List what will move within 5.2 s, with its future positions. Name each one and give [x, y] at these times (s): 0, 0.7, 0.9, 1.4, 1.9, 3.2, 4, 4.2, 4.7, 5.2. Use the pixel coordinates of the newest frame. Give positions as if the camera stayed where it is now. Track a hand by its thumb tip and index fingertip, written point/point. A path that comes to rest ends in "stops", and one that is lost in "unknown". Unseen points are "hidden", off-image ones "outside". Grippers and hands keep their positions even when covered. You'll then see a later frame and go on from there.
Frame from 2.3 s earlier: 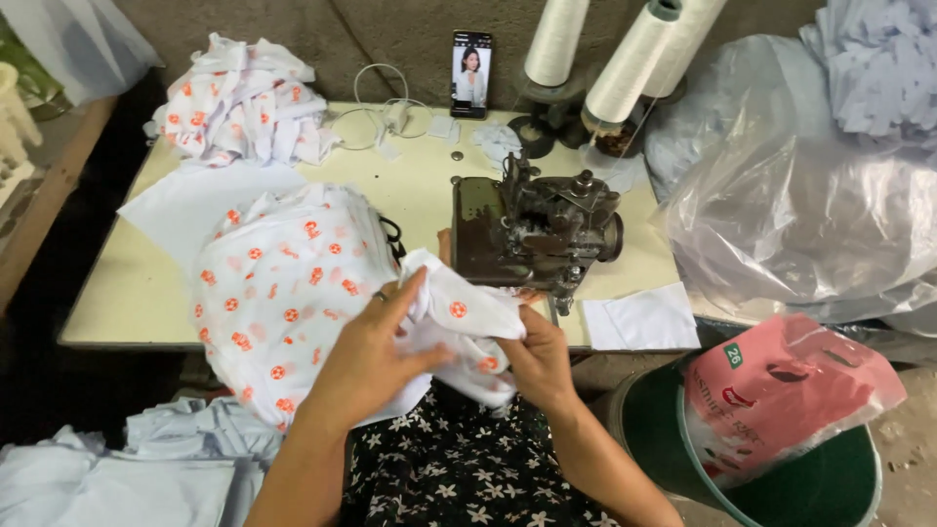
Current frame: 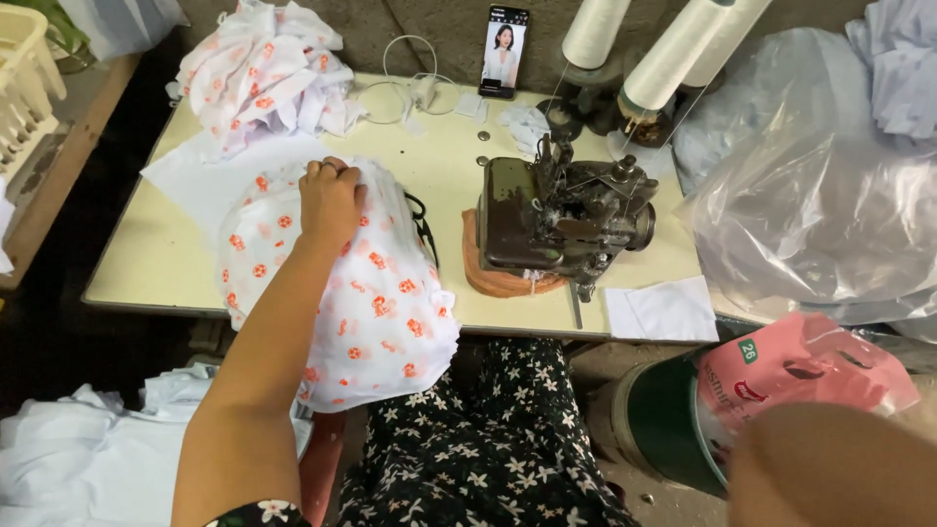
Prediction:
white fabric panels with orange print: [359, 293] [359, 293] [359, 293] [328, 254] [343, 250] [237, 457] [339, 318] [318, 337] [351, 280] [342, 298]
left hand: [361, 191]/[356, 180] [362, 196]/[359, 187] [364, 192]/[357, 189] [361, 186]/[360, 174] [362, 183]/[362, 186] [66, 353]/[71, 359] [205, 160]/[206, 190] [232, 224]/[218, 227] [373, 196]/[368, 182] [347, 239]/[336, 231]
right hand: [909, 425]/outside [463, 394]/[408, 354] [409, 332]/[401, 307] [403, 315]/[395, 298] [403, 316]/[395, 299] [416, 461]/[425, 458] [370, 462]/[346, 424] [344, 491]/[305, 454] [390, 375]/[380, 357] [393, 363]/[393, 337]

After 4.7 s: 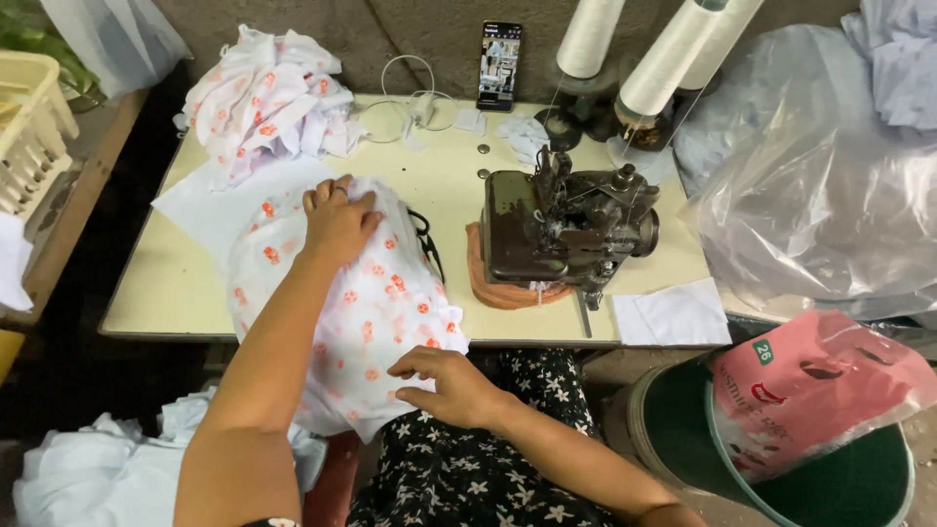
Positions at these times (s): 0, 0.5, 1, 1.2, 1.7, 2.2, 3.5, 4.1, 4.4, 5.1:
white fabric panels with orange print: [351, 315] [348, 324] [334, 373] [271, 375] [361, 308] [364, 305] [331, 405] [479, 379] [495, 367] [499, 373]
left hand: [376, 214]/[371, 200] [353, 258]/[341, 250] [305, 304]/[297, 300] [213, 260]/[175, 255] [366, 214]/[367, 199] [368, 215]/[365, 206] [227, 304]/[222, 294] [326, 284]/[312, 276] [337, 306]/[326, 294] [352, 296]/[332, 278]
right hand: [400, 394]/[390, 376] [402, 381]/[401, 355] [380, 375]/[375, 349] [370, 404]/[369, 403] [416, 322]/[416, 322] [413, 324]/[413, 318] [466, 395]/[461, 382] [598, 338]/[601, 337] [612, 322]/[620, 322] [614, 326]/[630, 333]

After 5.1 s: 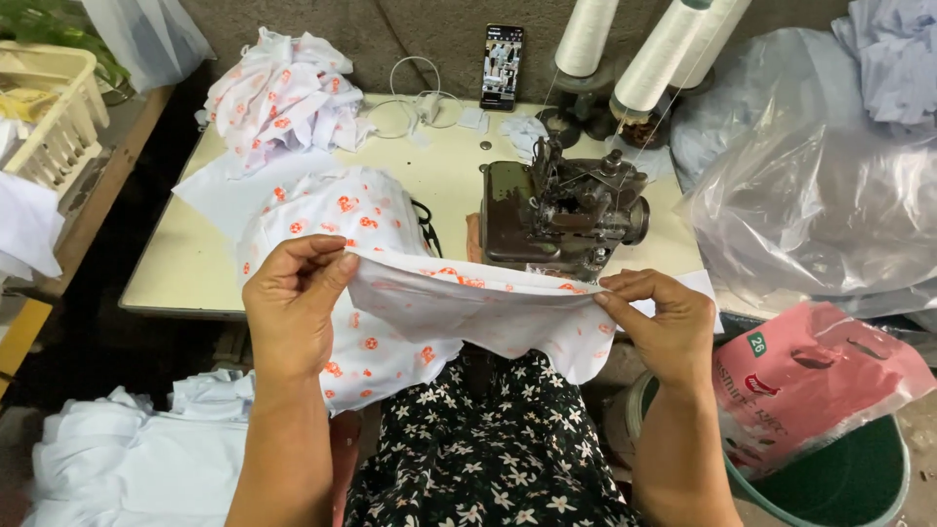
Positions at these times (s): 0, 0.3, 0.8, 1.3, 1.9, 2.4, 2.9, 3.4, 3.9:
white fabric panels with orange print: [476, 303] [434, 307] [343, 273] [365, 165] [283, 275] [471, 315] [471, 320] [457, 301] [474, 293]
left hand: [351, 256]/[334, 239] [288, 259]/[266, 258] [187, 111]/[164, 95] [182, 198]/[164, 192] [60, 158]/[53, 157] [530, 230]/[531, 213] [532, 239]/[530, 225] [551, 273]/[543, 241] [541, 256]/[538, 226]
right hand: [597, 294]/[612, 300] [565, 317]/[565, 290] [507, 299]/[503, 287] [499, 258]/[490, 260] [488, 359]/[488, 355] [496, 302]/[493, 298] [506, 336]/[498, 325] [511, 347]/[505, 333] [523, 331]/[517, 326]

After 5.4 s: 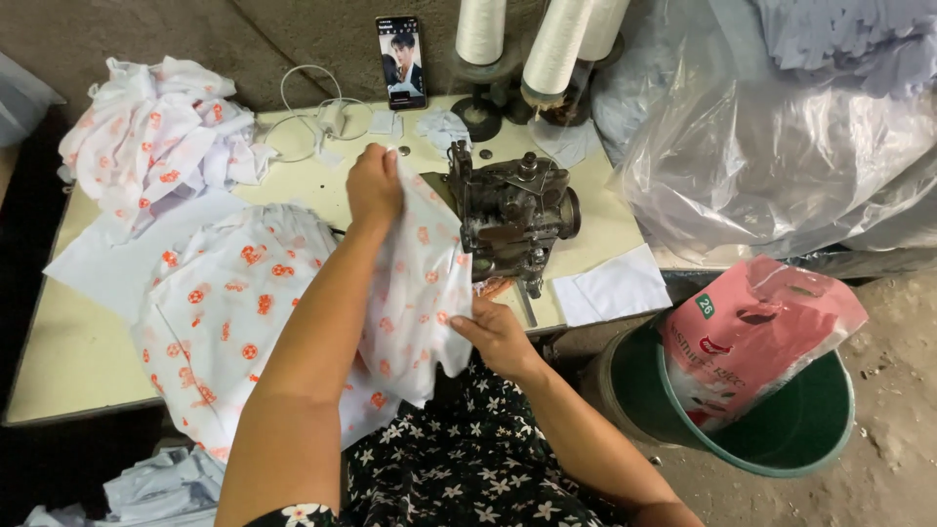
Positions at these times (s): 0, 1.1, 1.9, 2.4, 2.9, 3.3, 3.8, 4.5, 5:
white fabric panels with orange print: [417, 285] [438, 313] [232, 432] [266, 386] [254, 397] [263, 395] [268, 383] [274, 374] [291, 374]
left hand: [390, 153]/[386, 163] [302, 276]/[310, 284] [86, 323]/[77, 354] [246, 298]/[245, 288] [201, 326]/[181, 325] [206, 306]/[206, 271] [252, 294]/[236, 295] [266, 272]/[260, 270] [274, 285]/[261, 271]
right hand: [447, 319]/[437, 312] [551, 286]/[547, 295] outside [327, 400]/[320, 379] [316, 395]/[315, 363] [237, 344]/[241, 311] [242, 298]/[252, 288] [323, 406]/[322, 392] [360, 388]/[368, 382]

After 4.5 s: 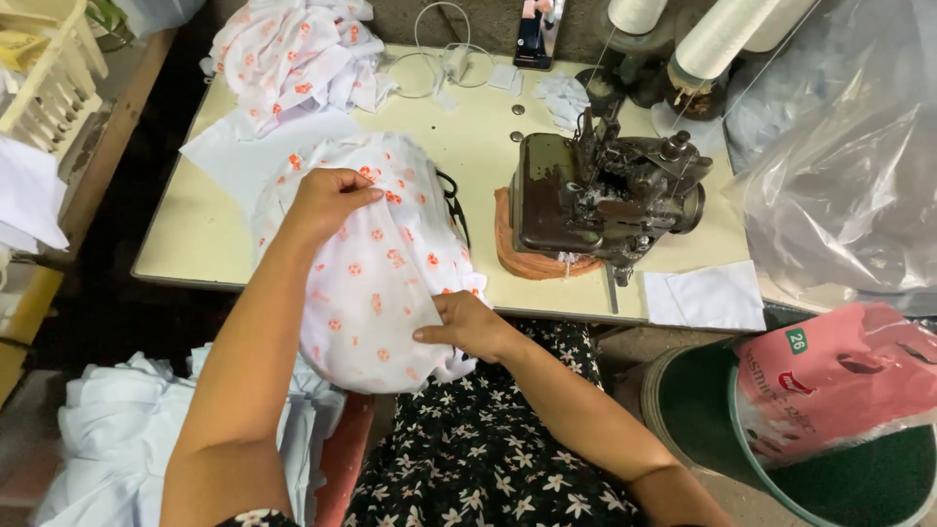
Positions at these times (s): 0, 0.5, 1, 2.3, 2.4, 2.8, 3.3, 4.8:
white fabric panels with orange print: [369, 293] [376, 298] [376, 305] [485, 288] [485, 291] [496, 281] [510, 291] [464, 257]
left hand: [379, 196]/[373, 194] [377, 211]/[368, 196] [357, 210]/[353, 205] [599, 270]/[586, 228] [601, 268]/[588, 226] [575, 235]/[581, 206] [573, 196]/[570, 166] [440, 160]/[422, 167]
right hand: [410, 333]/[408, 321] [436, 328]/[443, 324] [429, 331]/[435, 328] [552, 343]/[544, 335] [554, 341]/[548, 335] [561, 331]/[555, 324] [564, 329]/[559, 323] [536, 259]/[530, 259]

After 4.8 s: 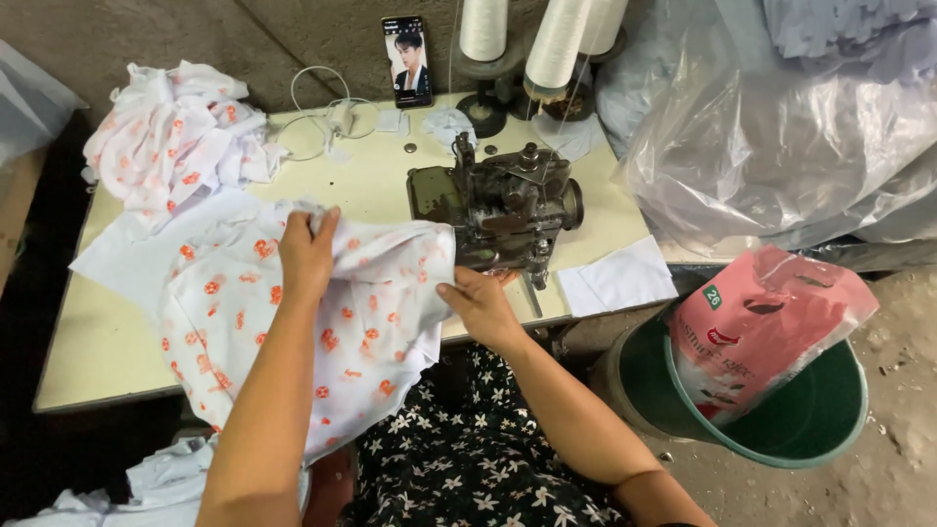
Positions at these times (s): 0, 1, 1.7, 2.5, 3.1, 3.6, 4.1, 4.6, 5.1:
white fabric panels with orange print: [373, 300] [490, 458] [387, 376] [378, 318] [378, 309] [382, 311] [378, 316] [378, 314] [377, 305]
left hand: [333, 213]/[319, 224] [450, 363]/[447, 314] [325, 333]/[333, 313] [457, 271]/[463, 257] [477, 266]/[486, 248] [478, 248]/[467, 254] [500, 294]/[507, 279] [480, 272]/[479, 252] [476, 270]/[478, 259]
right hand: [435, 286]/[431, 288] [471, 371]/[457, 362] [445, 361]/[440, 332] [479, 283]/[476, 285] [473, 287]/[476, 284] [473, 298]/[474, 297] [475, 326]/[468, 315] [470, 330]/[460, 316] [465, 329]/[454, 315]

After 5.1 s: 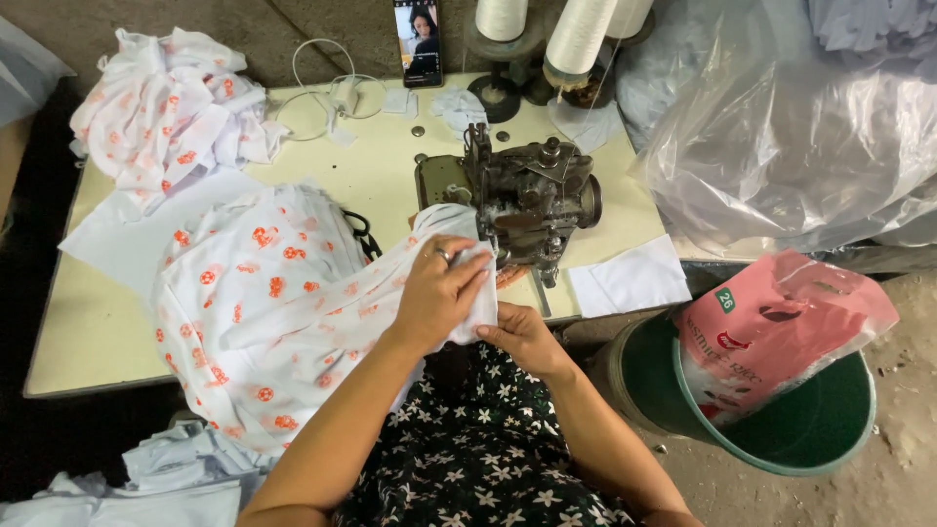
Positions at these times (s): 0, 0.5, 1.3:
white fabric panels with orange print: [381, 305] [381, 302] [382, 286]
left hand: [486, 272]/[488, 259] [489, 271]/[492, 253] [484, 262]/[493, 239]

